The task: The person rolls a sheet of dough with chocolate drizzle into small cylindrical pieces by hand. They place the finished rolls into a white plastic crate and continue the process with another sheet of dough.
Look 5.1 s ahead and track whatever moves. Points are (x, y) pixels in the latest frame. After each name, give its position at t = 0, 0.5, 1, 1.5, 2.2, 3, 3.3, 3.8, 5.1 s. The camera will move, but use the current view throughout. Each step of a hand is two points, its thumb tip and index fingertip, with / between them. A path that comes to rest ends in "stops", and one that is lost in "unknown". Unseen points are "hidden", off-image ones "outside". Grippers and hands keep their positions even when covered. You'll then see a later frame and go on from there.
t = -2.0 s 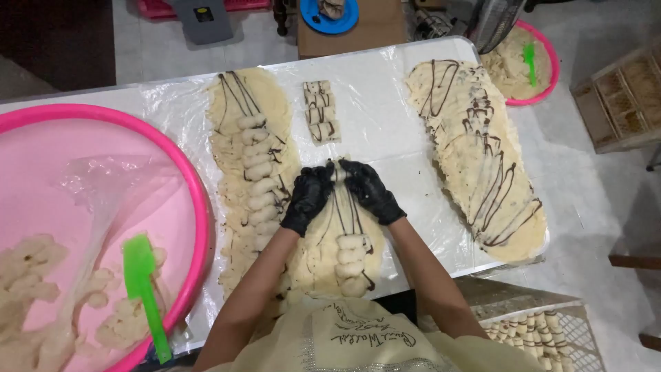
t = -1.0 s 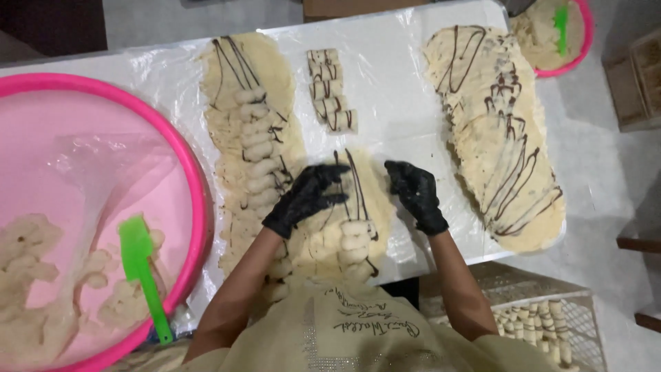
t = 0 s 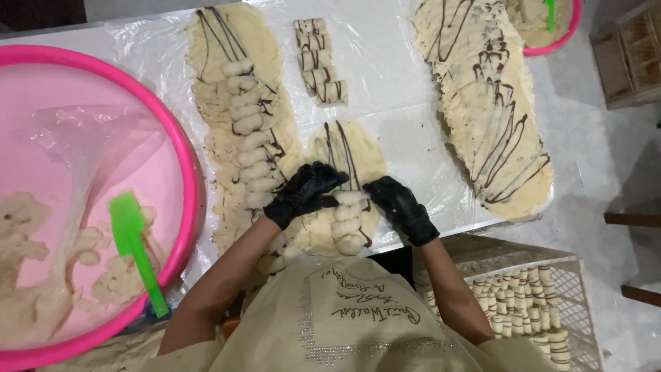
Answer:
chocolate-drizzled dough wrapper roll: (348, 176) (347, 174) (346, 176) (341, 170) (349, 178) (352, 165) (350, 154) (351, 155) (343, 162)
left hand: (339, 203)/(347, 178) (311, 181)/(319, 175) (335, 200)/(336, 187) (335, 183)/(331, 176) (332, 195)/(329, 168) (344, 163)/(349, 155) (350, 146)/(340, 123) (346, 147)/(333, 125) (342, 183)/(343, 155)
right hand: (376, 203)/(368, 186) (370, 182)/(368, 177) (361, 192)/(364, 187) (342, 198)/(345, 172) (366, 199)/(368, 173) (383, 184)/(377, 166) (352, 185)/(347, 169) (348, 197)/(345, 185) (352, 177)/(347, 158)

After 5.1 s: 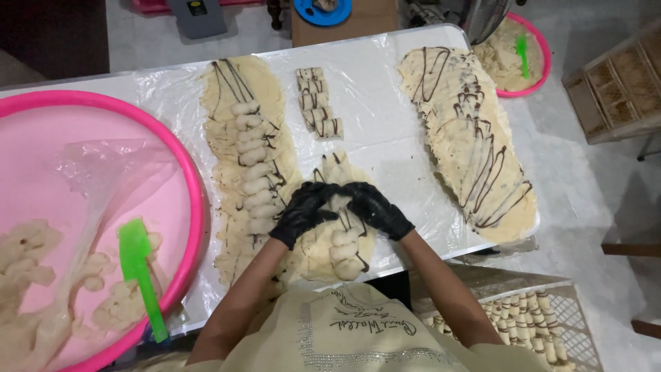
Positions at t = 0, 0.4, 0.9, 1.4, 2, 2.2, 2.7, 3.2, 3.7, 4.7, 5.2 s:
chocolate-drizzled dough wrapper roll: (339, 192) (338, 182) (332, 155) (330, 139) stops
chocolate-drizzled dough wrapper roll: hidden (343, 222) (343, 222) (343, 222) (344, 216) stops
left hand: (339, 212)/(339, 186) (338, 192)/(330, 172) (330, 159)/(315, 144) (330, 149)/(322, 136) (331, 247)/(333, 228) (331, 240)/(331, 230) (310, 230)/(326, 219) (337, 238)/(331, 226) (328, 226)/(324, 212) (293, 219)/(305, 209) (298, 212)/(311, 203)
right hand: (348, 205)/(342, 188) (351, 186)/(352, 173) (344, 158)/(346, 143) (343, 140)/(343, 127) (377, 212)/(373, 207) (363, 230)/(359, 220) (367, 220)/(364, 217) (357, 228)/(354, 218) (332, 242)/(333, 218) (369, 217)/(364, 204) (368, 215)/(359, 201)

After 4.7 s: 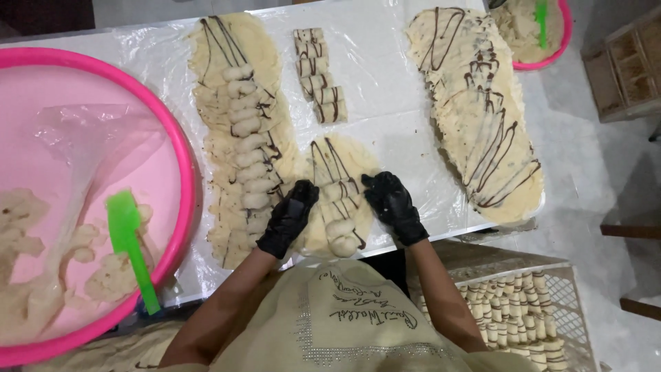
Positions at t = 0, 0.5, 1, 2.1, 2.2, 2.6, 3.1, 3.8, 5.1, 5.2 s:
chocolate-drizzled dough wrapper roll: (338, 189) (339, 187) (340, 184) (342, 181) (342, 181) (337, 173) stops
left hand: (290, 192)/(303, 183) (295, 185)/(309, 176) (340, 199)/(336, 180) (340, 199)/(339, 177) (342, 197)/(341, 173) (328, 169)/(317, 152) (332, 172)/(324, 147) (327, 171)/(320, 153) (306, 155)/(312, 148) (312, 158)/(314, 148)
right hand: (368, 192)/(363, 179) (367, 191)/(359, 175) (374, 191)/(365, 169) (370, 180)/(363, 165) (369, 171)/(364, 159) (331, 212)/(329, 196) (322, 224)/(318, 205) (344, 166)/(339, 165) (365, 149)/(367, 149) (367, 150)/(370, 148)

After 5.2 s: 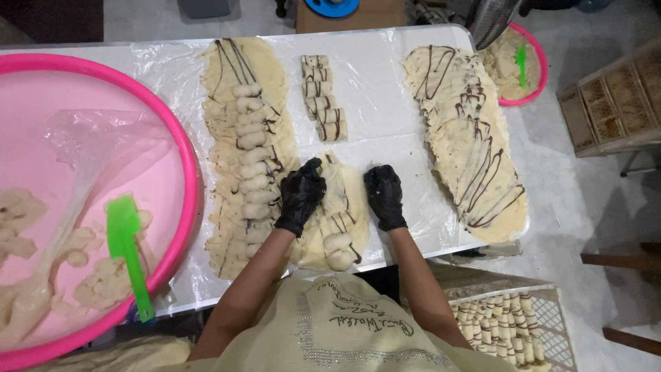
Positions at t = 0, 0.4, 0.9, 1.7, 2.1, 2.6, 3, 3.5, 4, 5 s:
chocolate-drizzled dough wrapper roll: (337, 189) (336, 189) (326, 188) (328, 181) (325, 162) (325, 147) (333, 145) stops
left hand: (316, 176)/(317, 167) (324, 186)/(322, 166) (319, 193)/(312, 170) (329, 193)/(326, 168) (316, 157)/(309, 140) (314, 151)/(308, 131) (308, 139)/(317, 129) (332, 155)/(326, 143) (325, 249)/(329, 223) (326, 236)/(326, 203)
right hand: (367, 171)/(370, 170) (365, 181)/(370, 170) (335, 206)/(332, 189) (346, 179)/(341, 164) (335, 155)/(337, 142) (327, 152)/(332, 132) (341, 145)/(347, 132) (346, 156)/(343, 145) (371, 219)/(363, 214) (346, 211)/(345, 201)

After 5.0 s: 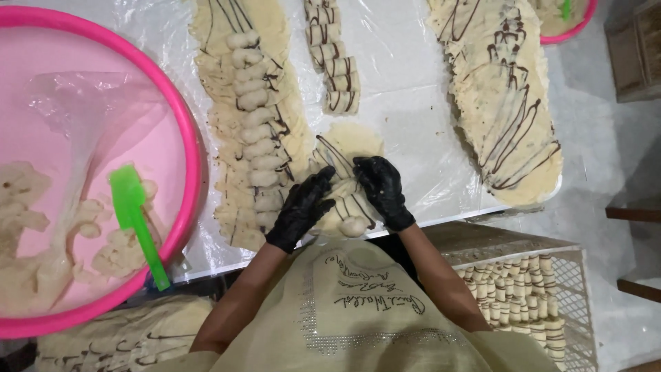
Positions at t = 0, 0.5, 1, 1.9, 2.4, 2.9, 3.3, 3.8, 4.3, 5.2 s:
chocolate-drizzled dough wrapper roll: (344, 184) (332, 183) (348, 178) (350, 170) (353, 173) (345, 173) stops
left hand: (336, 203)/(336, 168) (311, 183)/(313, 166) (352, 199)/(334, 169) (355, 197)/(359, 184) (356, 189)/(351, 171) (334, 155)/(331, 133) (336, 154)/(330, 128) (332, 159)/(319, 133) (343, 193)/(348, 177) (341, 196)/(340, 173)
right hand: (357, 176)/(357, 165) (330, 207)/(325, 182) (353, 199)/(358, 166) (375, 187)/(374, 165) (381, 172)/(376, 161) (365, 184)/(362, 169) (339, 217)/(338, 193) (369, 190)/(377, 172) (394, 171)/(390, 171) (370, 173)/(365, 159)

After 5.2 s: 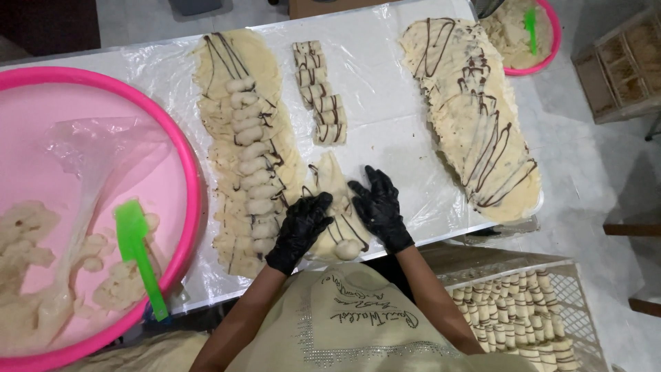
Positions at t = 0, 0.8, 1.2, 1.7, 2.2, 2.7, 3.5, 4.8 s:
chocolate-drizzled dough wrapper roll: (337, 197) (330, 189) (329, 181) (321, 165) (321, 156) (330, 148) hidden (332, 145)
left hand: (332, 219)/(330, 197) (327, 206)/(321, 184) (322, 188)/(318, 172) (305, 167)/(301, 145) (317, 165)/(311, 148) (321, 152)/(311, 132) (350, 237)/(346, 203) (305, 246)/(308, 228)
right hand: (358, 196)/(353, 183) (338, 193)/(336, 178) (346, 188)/(347, 171) (333, 160)/(329, 144) (328, 154)/(324, 141) (346, 151)/(347, 145) (347, 242)/(350, 217) (385, 224)/(385, 208)

